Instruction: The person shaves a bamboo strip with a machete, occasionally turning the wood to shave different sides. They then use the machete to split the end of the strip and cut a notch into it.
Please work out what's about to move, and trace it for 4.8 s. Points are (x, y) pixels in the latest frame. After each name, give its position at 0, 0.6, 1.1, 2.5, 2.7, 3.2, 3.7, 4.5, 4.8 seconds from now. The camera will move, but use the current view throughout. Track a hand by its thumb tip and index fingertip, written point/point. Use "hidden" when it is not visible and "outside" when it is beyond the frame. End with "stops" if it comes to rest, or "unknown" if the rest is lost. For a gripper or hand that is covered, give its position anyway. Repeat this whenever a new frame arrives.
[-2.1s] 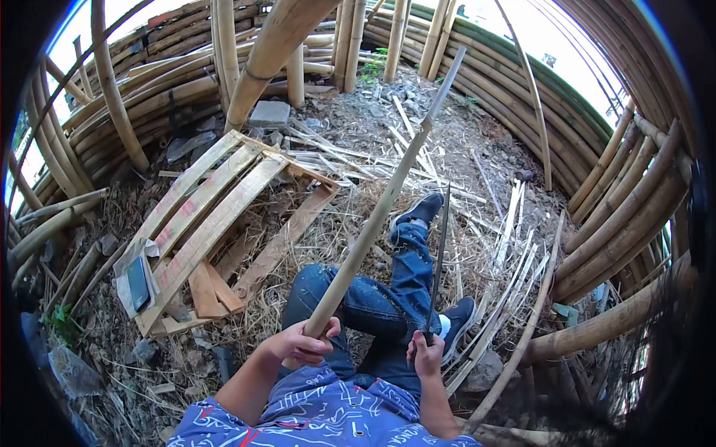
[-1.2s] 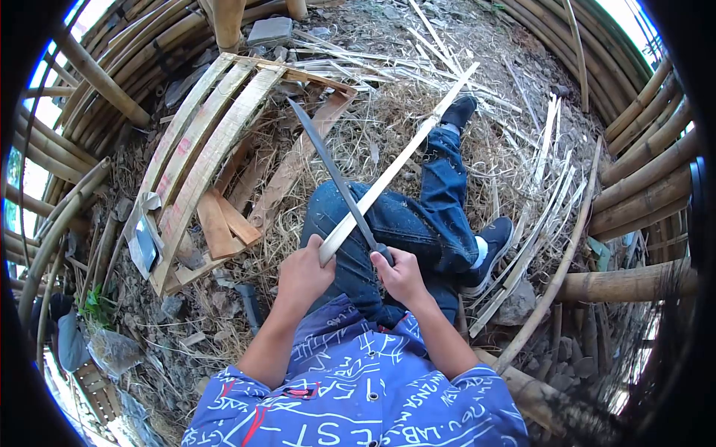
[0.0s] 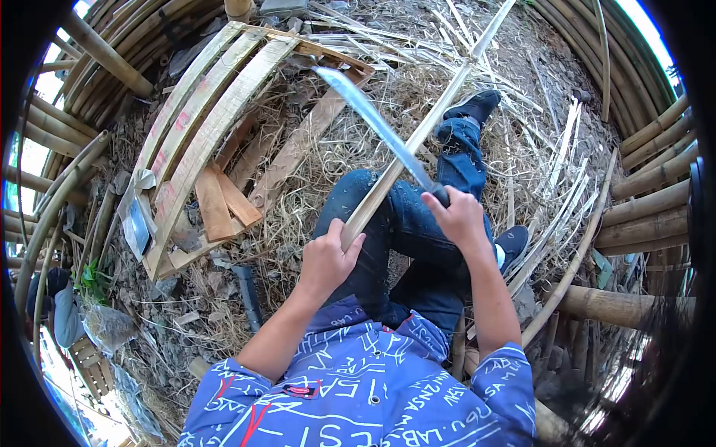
bamboo strip: (420, 134) (422, 125) (421, 120) (433, 130) (433, 132) stops
machete: (386, 132) (357, 144) (363, 135) (379, 137) (375, 148) (367, 156) (436, 108) (384, 140) (450, 104)
right hand: (422, 193)/(443, 203) (406, 196)/(432, 199) (408, 188)/(432, 192) (425, 186)/(447, 192) (425, 188)/(450, 193) (413, 200)/(437, 202) (458, 154)/(473, 172) (430, 186)/(453, 188) (475, 147)/(488, 160)

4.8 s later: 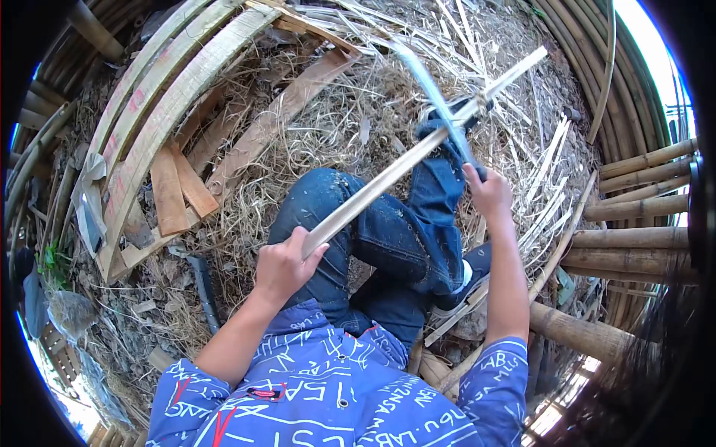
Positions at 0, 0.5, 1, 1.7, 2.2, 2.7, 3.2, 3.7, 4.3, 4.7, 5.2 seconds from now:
bamboo strip: (423, 149) (429, 145) (426, 149) (424, 153) (424, 161) (428, 162) (421, 163) (428, 158) (434, 164) (435, 167) (424, 169)
machete: (443, 110) (353, 181) (356, 154) (364, 151) (459, 110) (468, 109) (430, 121) (402, 138) (384, 161) (452, 130) (370, 147)
right hand: (463, 164)/(473, 177) (413, 220)/(435, 212) (405, 211)/(431, 210) (408, 211)/(426, 213) (467, 164)/(473, 183) (475, 157)/(478, 177) (456, 174)/(466, 185) (442, 197)/(454, 203) (434, 207)/(453, 205) (464, 187)/(474, 201) (393, 216)/(416, 220)

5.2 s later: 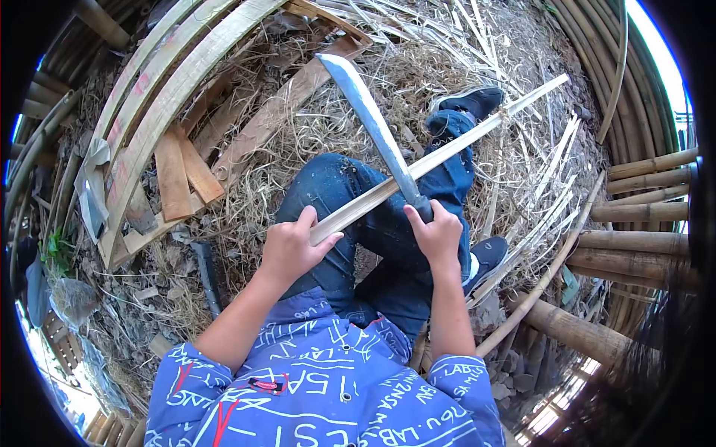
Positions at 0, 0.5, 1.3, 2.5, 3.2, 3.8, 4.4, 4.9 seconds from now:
bamboo strip: (436, 158) (435, 140) (388, 115) (422, 131) (402, 139) (399, 138) (404, 132) (406, 134)
machete: (380, 134) (502, 150) (377, 157) (403, 119) (289, 191) (288, 185) (371, 119) (420, 100)
left hand: (339, 234)/(312, 225) (322, 240)/(305, 235) (275, 224)/(270, 216) (311, 223)/(301, 227) (310, 220)/(307, 220) (310, 221)/(307, 219) (311, 219)/(304, 222) (309, 218)/(301, 224)
right hand: (402, 205)/(425, 211) (451, 259)/(434, 261) (388, 273)/(392, 277) (416, 188)/(429, 203) (349, 241)/(382, 239) (341, 243)/(373, 242) (399, 188)/(414, 202) (434, 157)/(447, 174)

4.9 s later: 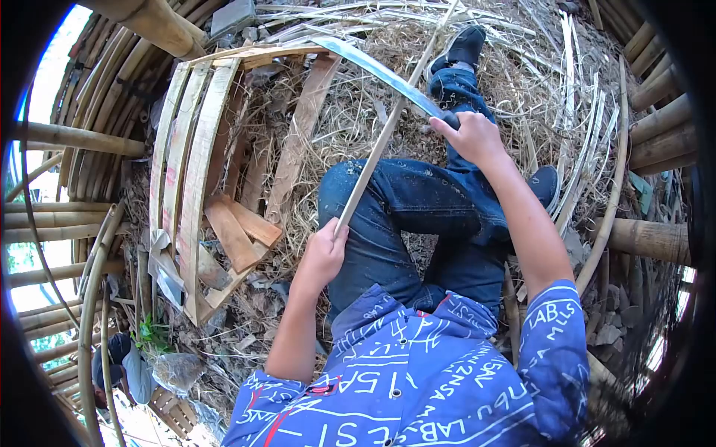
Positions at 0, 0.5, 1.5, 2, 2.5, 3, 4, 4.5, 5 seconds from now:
bamboo strip: (395, 114) (395, 105) (398, 107) (390, 113) (399, 105) (403, 98) (378, 112) (376, 113) (385, 96)
machete: (392, 78) (334, 160) (386, 91) (327, 179) (338, 159) (375, 94) (308, 195) (312, 184) (347, 99)
right hand: (430, 120)/(456, 130) (393, 180)/(427, 167) (423, 130)/(452, 139) (388, 200)/(423, 191) (396, 194)/(430, 190) (420, 136)/(447, 144) (371, 210)/(407, 195) (374, 207)/(410, 197) (403, 138)/(436, 139)

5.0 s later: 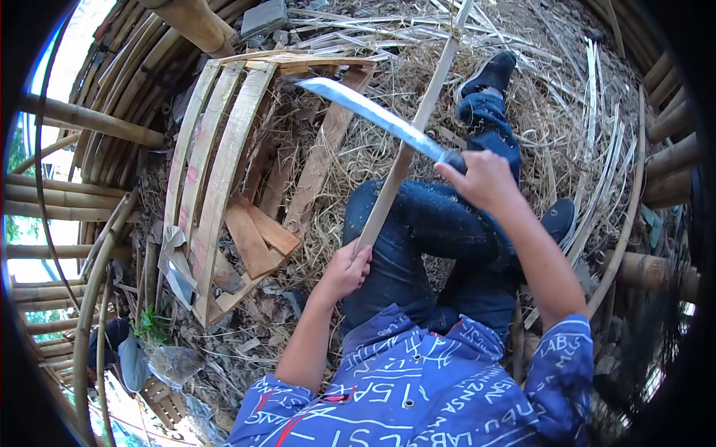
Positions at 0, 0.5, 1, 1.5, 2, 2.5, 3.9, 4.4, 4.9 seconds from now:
bamboo strip: (421, 120) (437, 106) (445, 106) (455, 106) (460, 113) (456, 111) (448, 126) (441, 130) (429, 147)
machete: (384, 118) (412, 82) (397, 111) (396, 132) (453, 53) (424, 84) (354, 212) (414, 118) (398, 125)
left hand: (369, 243)/(370, 255) (370, 246)/(371, 255) (373, 252)/(373, 258) (372, 255)/(371, 261) (372, 256)/(370, 261) (371, 255)/(370, 262) (375, 263)/(356, 246) (378, 260)/(360, 254) (376, 261)/(360, 256)
right hand: (437, 165)/(467, 167) (459, 131)/(486, 138) (457, 145)/(488, 148) (460, 162)/(492, 160) (494, 97)/(517, 111) (475, 122)/(499, 128) (417, 244)/(452, 239) (460, 169)/(487, 177) (451, 173)/(479, 178)

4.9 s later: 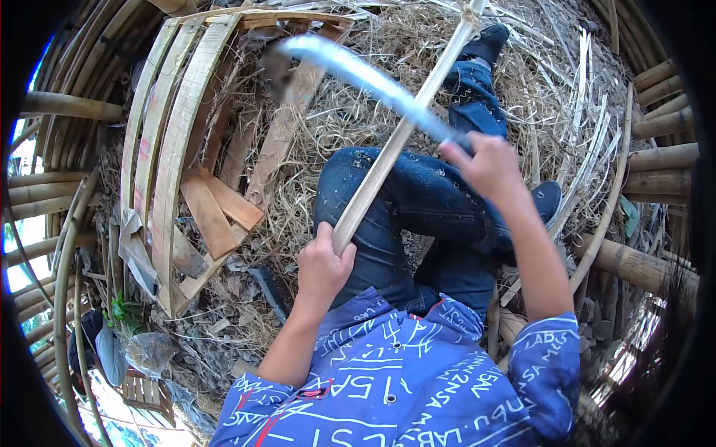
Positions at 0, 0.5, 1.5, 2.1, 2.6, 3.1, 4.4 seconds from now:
bamboo strip: (414, 114) (411, 116) (416, 110) (423, 104) (428, 103) (413, 109) (388, 104)
machete: (380, 87) (338, 156) (392, 64) (413, 48) (442, 26) (348, 125) (312, 179)
left hand: (350, 240)/(332, 234) (346, 237)/(333, 235) (345, 236)/(334, 231) (345, 235)/(333, 232) (343, 236)/(332, 229) (345, 238)/(331, 235) (359, 221)/(340, 221)
right hand: (440, 145)/(468, 152) (413, 191)/(449, 182) (456, 126)/(483, 133) (470, 110)/(493, 121) (482, 82)/(499, 98) (417, 195)/(443, 202) (388, 207)/(428, 191)

